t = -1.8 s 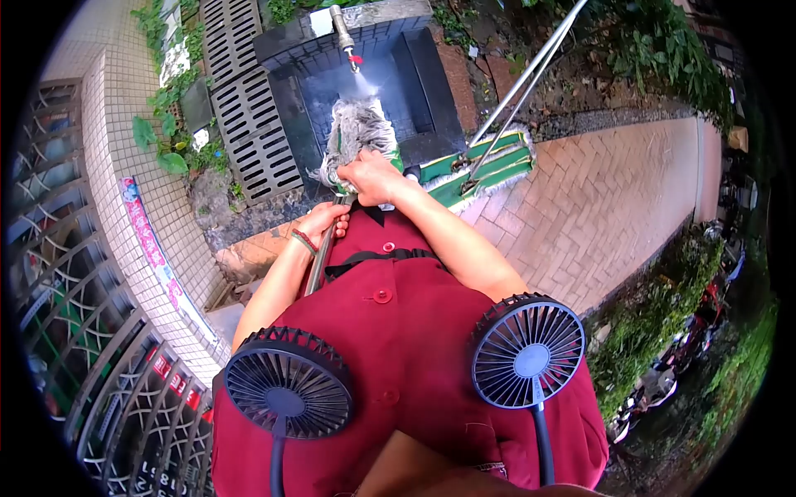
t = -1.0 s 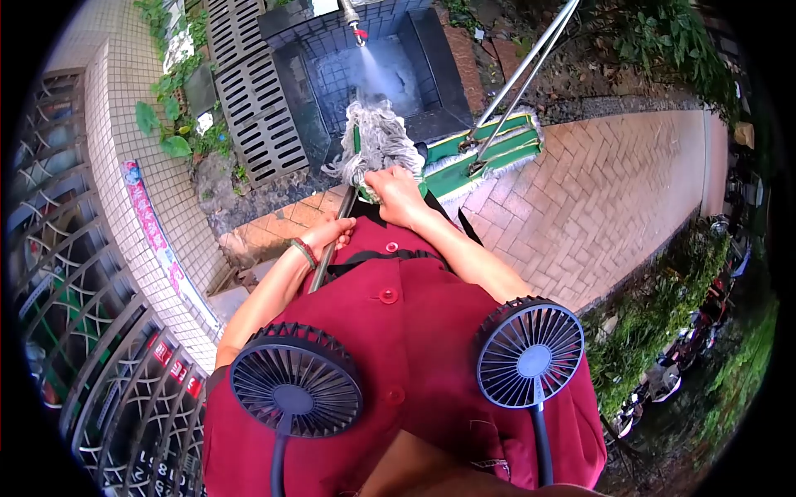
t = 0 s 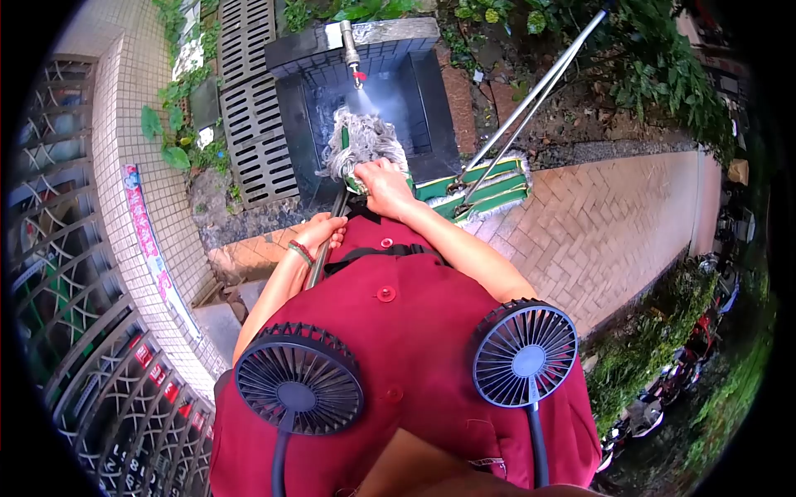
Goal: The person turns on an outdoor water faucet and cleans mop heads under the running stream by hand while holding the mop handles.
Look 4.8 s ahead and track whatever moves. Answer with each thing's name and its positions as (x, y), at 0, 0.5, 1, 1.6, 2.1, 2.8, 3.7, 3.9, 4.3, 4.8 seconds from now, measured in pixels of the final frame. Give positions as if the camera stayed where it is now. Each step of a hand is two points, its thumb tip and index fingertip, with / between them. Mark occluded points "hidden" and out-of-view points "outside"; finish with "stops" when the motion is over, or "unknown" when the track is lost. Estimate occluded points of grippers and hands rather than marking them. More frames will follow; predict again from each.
green flat mop with metal handle: (361, 149) (330, 109) (341, 123) (374, 176) (372, 144) (320, 170) (416, 143) (419, 144) (419, 168) (411, 175)
left hand: (346, 220)/(342, 222) (349, 197)/(346, 200) (342, 208)/(345, 208) (347, 244)/(346, 245) (345, 253)/(344, 258) (329, 258)/(333, 263) (375, 238)/(373, 243) (371, 235)/(370, 239) (378, 223)/(371, 222) (369, 226)/(362, 229)
right hand: (372, 189)/(360, 175) (351, 109)/(333, 103) (362, 146)/(346, 140) (401, 225)/(386, 210) (347, 189)/(340, 187) (272, 243)/(269, 236) (488, 135)/(479, 120) (512, 156)/(508, 145) (474, 217)/(487, 202) (465, 224)/(477, 210)

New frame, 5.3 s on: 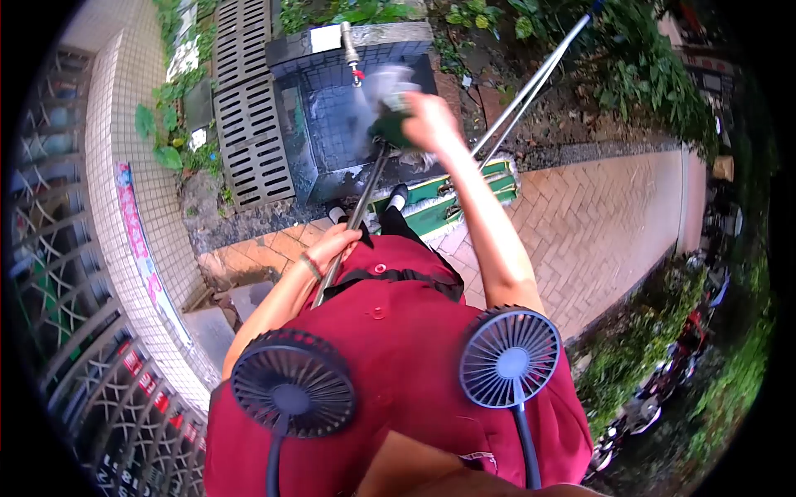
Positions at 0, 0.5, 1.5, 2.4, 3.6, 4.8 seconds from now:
green flat mop with metal handle: (389, 122) (338, 157) (348, 141) (336, 171) (353, 151) (347, 46)
left hand: (361, 233)/(357, 237) (336, 248)/(341, 251) (351, 198)/(349, 206) (320, 246)/(315, 254) (306, 249)/(297, 247) (299, 130)/(293, 133)
right hand: (409, 120)/(404, 102) (298, 209)/(292, 205) (323, 192)/(320, 188) (298, 222)/(291, 214) (391, 120)/(387, 111) (417, 230)/(418, 235)

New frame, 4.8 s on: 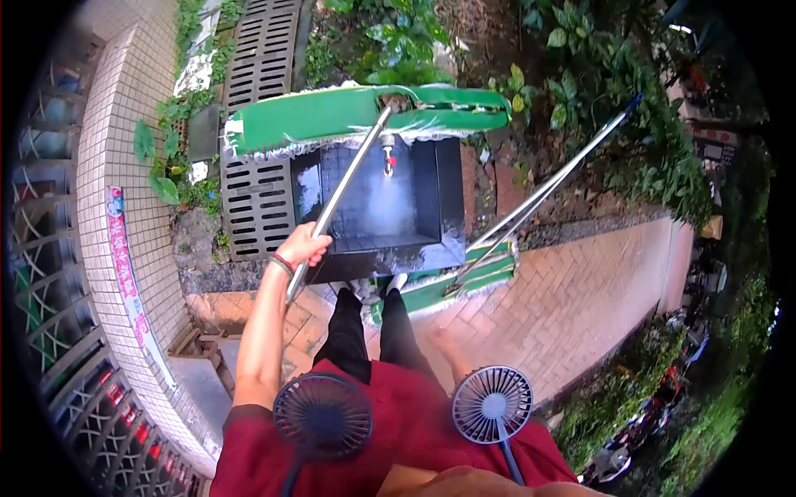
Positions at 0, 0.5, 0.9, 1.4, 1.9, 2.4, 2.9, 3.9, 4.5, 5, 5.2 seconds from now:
green flat mop with metal handle: (379, 114) (358, 109) (372, 98) stops
green flat mop with yellow trim: (453, 287) (453, 287) (453, 287) (453, 287) (453, 287) (457, 288) (446, 286) (438, 309) (461, 237) (420, 241) (418, 235)
left hand: (330, 239)/(322, 241) (247, 189)/(242, 169) (322, 291)/(327, 277) (377, 324)/(377, 321) (523, 233)/(522, 228) (494, 220)/(493, 216) (480, 333)/(478, 334) (460, 458)/(457, 461) (435, 383)/(432, 385) (392, 358)/(389, 360) (397, 349)/(393, 354)
right hand: (428, 331)/(428, 334) (444, 332)/(439, 331) (462, 353)/(459, 352) (498, 329)/(499, 326) (527, 331)/(527, 329) (539, 331)/(539, 328) (527, 343)/(525, 342) (571, 304)/(564, 295) (573, 275)/(580, 269) (485, 294)/(482, 267) (481, 289)/(477, 270)

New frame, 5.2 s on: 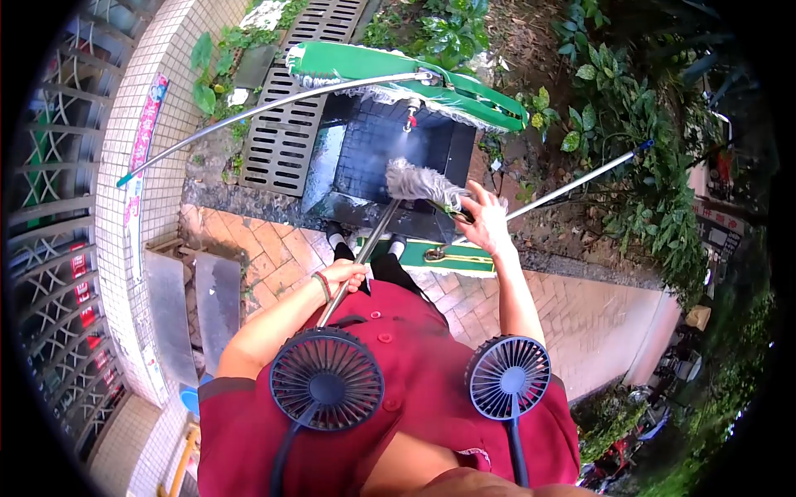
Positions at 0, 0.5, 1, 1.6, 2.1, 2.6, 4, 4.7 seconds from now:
green flat mop with yellow trim: (417, 190) (407, 180) (402, 164) (414, 137) (413, 183) (416, 157) (409, 147) (416, 151)
left hand: (368, 267)/(362, 271) (378, 280)/(377, 284) (384, 246)/(377, 250) (386, 229)/(382, 233) (370, 248)/(364, 251) (375, 241)/(370, 244) (368, 237)/(368, 243) (374, 234)/(375, 240)
right hand: (460, 219)/(461, 200) (429, 214)/(433, 210) (391, 204)/(397, 198) (441, 152)/(450, 150) (416, 227)/(422, 224) (430, 187)/(440, 187) (409, 169)/(418, 166) (421, 175)/(430, 169)

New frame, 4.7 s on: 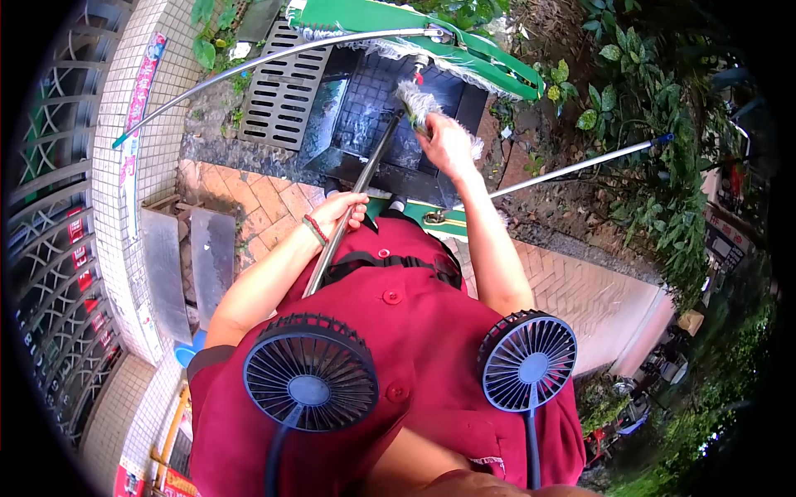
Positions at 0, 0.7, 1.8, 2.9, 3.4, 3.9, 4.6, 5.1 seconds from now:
green flat mop with yellow trim: (420, 109) (425, 174) (407, 127) (400, 98) (410, 160) (429, 171) (423, 108) (443, 135)
left hand: (365, 195)/(366, 202) (369, 231)/(364, 232) (366, 236)/(358, 237) (358, 203)/(356, 210) (354, 222)/(351, 228) (367, 231)/(362, 232) (375, 209)/(380, 217) (382, 216)/(383, 225)
right hand: (420, 135)/(430, 129) (413, 215)/(409, 204) (423, 151)/(415, 144) (408, 121)/(420, 111) (397, 199)/(404, 192) (432, 214)/(435, 202) (455, 117)/(449, 109) (471, 166)/(464, 152)

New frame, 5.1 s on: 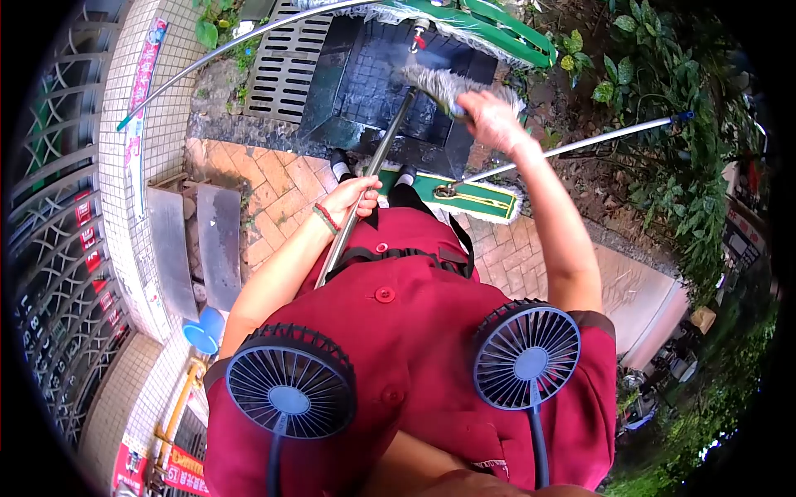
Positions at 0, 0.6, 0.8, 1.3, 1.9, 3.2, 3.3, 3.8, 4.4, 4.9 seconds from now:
green flat mop with yellow trim: (439, 89) (447, 162) (446, 139) (374, 119) (378, 97) (362, 95) (362, 96) (368, 43) (379, 70) (363, 102)
left hand: (375, 178)/(376, 187) (370, 232)/(368, 235) (371, 223)/(368, 228) (337, 226)/(335, 233) (346, 182)/(338, 185) (339, 174)/(337, 179) (339, 174)/(338, 180) (351, 158)/(347, 164) (340, 163)/(338, 170) (338, 174)/(334, 180)
right hand: (472, 123)/(462, 107) (465, 216)/(457, 208) (478, 175)/(476, 172) (330, 164)/(327, 162) (346, 146)/(342, 142) (324, 137)/(320, 130) (325, 139)/(320, 134) (390, 56)/(385, 51) (341, 94)/(335, 89) (326, 147)/(322, 142)

